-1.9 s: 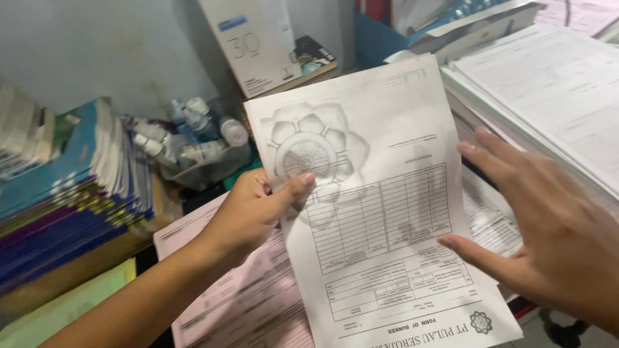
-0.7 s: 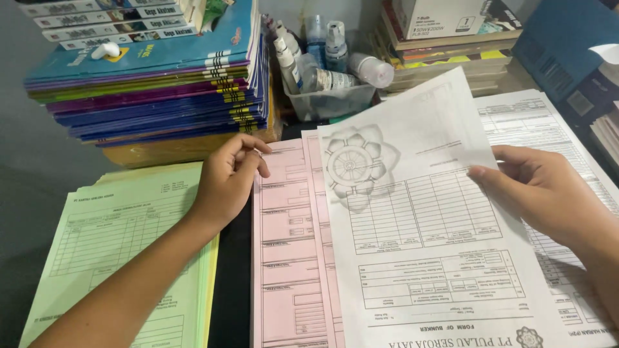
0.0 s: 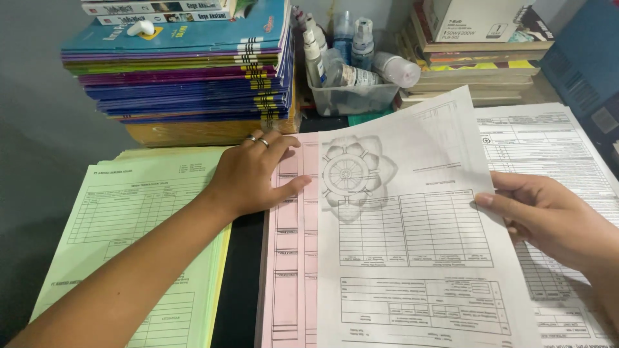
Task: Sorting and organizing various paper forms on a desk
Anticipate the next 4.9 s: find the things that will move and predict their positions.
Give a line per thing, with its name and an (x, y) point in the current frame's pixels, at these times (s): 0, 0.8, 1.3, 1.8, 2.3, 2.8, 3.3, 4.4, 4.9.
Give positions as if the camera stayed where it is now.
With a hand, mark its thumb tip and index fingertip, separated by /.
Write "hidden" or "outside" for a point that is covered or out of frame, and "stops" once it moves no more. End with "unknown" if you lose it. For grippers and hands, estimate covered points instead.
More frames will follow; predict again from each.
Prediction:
white form with flower drawing: (414, 237) (403, 244) (409, 239) (402, 255) (421, 241) (442, 226) (549, 275) (560, 240) (570, 238)
pink form with bold lines: (387, 246) (371, 248) (369, 248) (366, 249) (351, 250) (354, 233) stops
left hand: (308, 182)/(297, 146) (294, 170)/(298, 156) (284, 166)/(297, 155) (293, 163)/(278, 156) (288, 164)/(282, 159) (306, 174)/(283, 161) (302, 172)/(290, 161) (433, 197)/(512, 114) (442, 190)/(516, 102)
right hand: (478, 198)/(471, 212) (473, 213)/(447, 217) (478, 204)/(455, 210) (477, 221)/(449, 225) (490, 195)/(470, 194) (542, 177)/(517, 158) outside outside unknown

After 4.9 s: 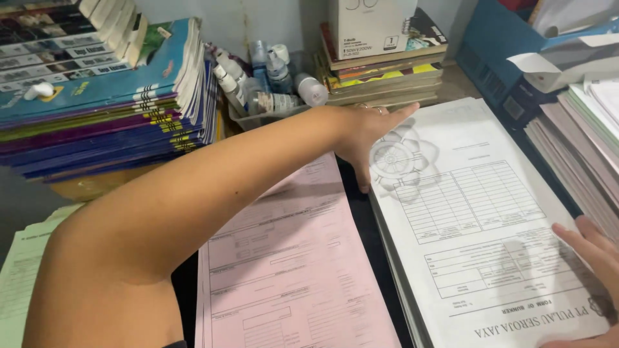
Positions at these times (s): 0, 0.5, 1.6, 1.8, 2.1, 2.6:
left hand: (364, 195)/(415, 102) (440, 166)/(457, 147) (350, 159)/(416, 103) (345, 159)/(415, 107) (345, 153)/(410, 108) (350, 138)/(407, 97)

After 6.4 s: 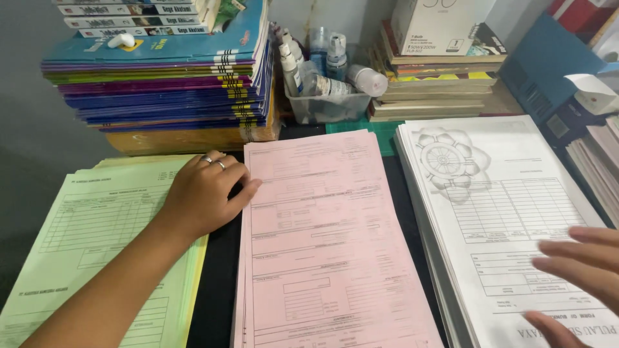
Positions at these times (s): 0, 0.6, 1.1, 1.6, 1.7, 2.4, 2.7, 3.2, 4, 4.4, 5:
left hand: (255, 183)/(241, 186) (266, 195)/(233, 200) (265, 189)/(234, 200) (266, 190)/(235, 201) (266, 189)/(234, 201) (265, 189)/(237, 198) (252, 179)/(241, 193) (254, 180)/(243, 192) (259, 181)/(247, 192) (256, 181)/(249, 193) (253, 173)/(253, 155)
right hand: (505, 310)/(514, 252) (397, 276)/(388, 238) (408, 280)/(391, 244) (410, 277)/(393, 242) (409, 276)/(394, 242) (406, 293)/(385, 269) (409, 300)/(381, 274) (409, 302)/(379, 273) (411, 276)/(393, 242) (408, 277)/(393, 244) (415, 271)/(403, 230)

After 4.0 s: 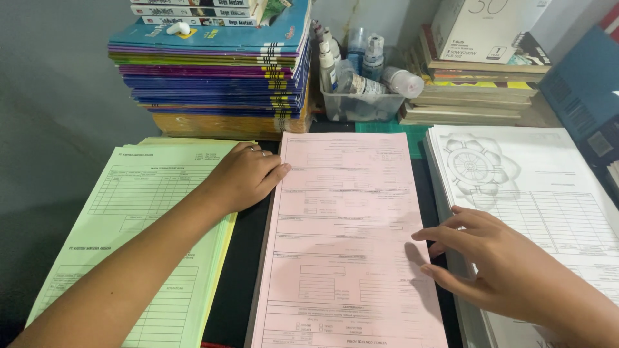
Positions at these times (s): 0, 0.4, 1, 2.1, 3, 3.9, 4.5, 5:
white form with two tables: hidden hidden hidden outside outside outside (617, 232) (556, 224)
left hand: (287, 168)/(275, 178) (285, 167)/(277, 179) (283, 159)/(284, 143) outside outside outside (497, 160)/(505, 188) (464, 212)/(477, 203)
right hand: (428, 272)/(412, 239) (424, 272)/(412, 241) (432, 266)/(424, 226) (511, 328)/(518, 266) (536, 323)/(535, 283) (527, 321)/(532, 283) outside outside/(582, 285)

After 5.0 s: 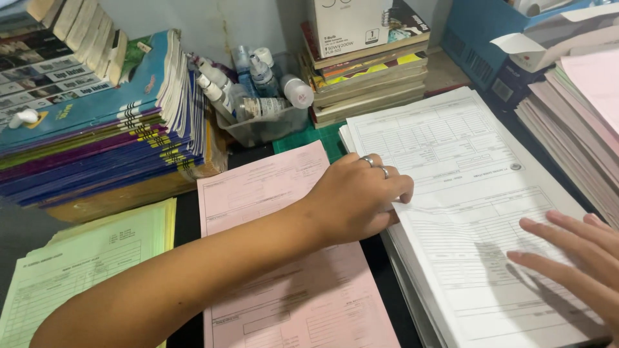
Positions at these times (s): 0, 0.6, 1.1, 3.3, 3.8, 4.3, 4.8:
white form with two tables: (469, 203) (481, 205) (479, 207) (464, 216) stops
pink form with faint print: (602, 92) (602, 92) (602, 92) (602, 92) outside outside (305, 260)
left hand: (391, 210)/(398, 200) (356, 219)/(381, 118) (356, 201)/(401, 104) (365, 238)/(387, 176) (614, 178)/outside (554, 176)/(582, 189) (204, 285)/(230, 260)
right hand: outside/(513, 253) outside/(527, 272) outside/(584, 207) outside outside outside outside/(409, 318)

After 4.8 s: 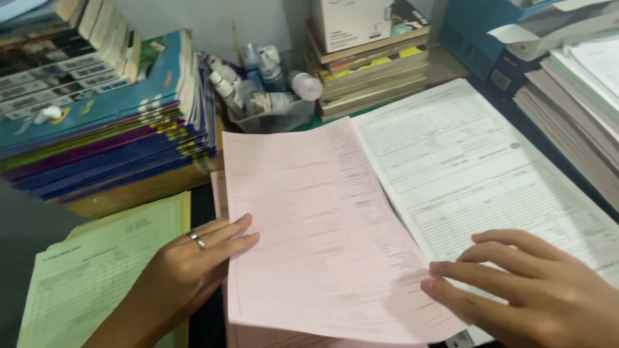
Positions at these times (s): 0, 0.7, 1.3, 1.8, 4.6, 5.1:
pink form with faint print: (324, 237) (297, 252) (300, 250) (305, 255) (298, 249) (298, 249)
left hand: (230, 262)/(254, 239) (228, 306)/(224, 219) outside/(239, 234) (222, 280)/(206, 199) outside unknown
right hand: (471, 318)/(426, 282) (357, 216)/(343, 183) (353, 210)/(326, 180) (351, 210)/(327, 171) (342, 226)/(321, 172) (342, 222)/(321, 171)

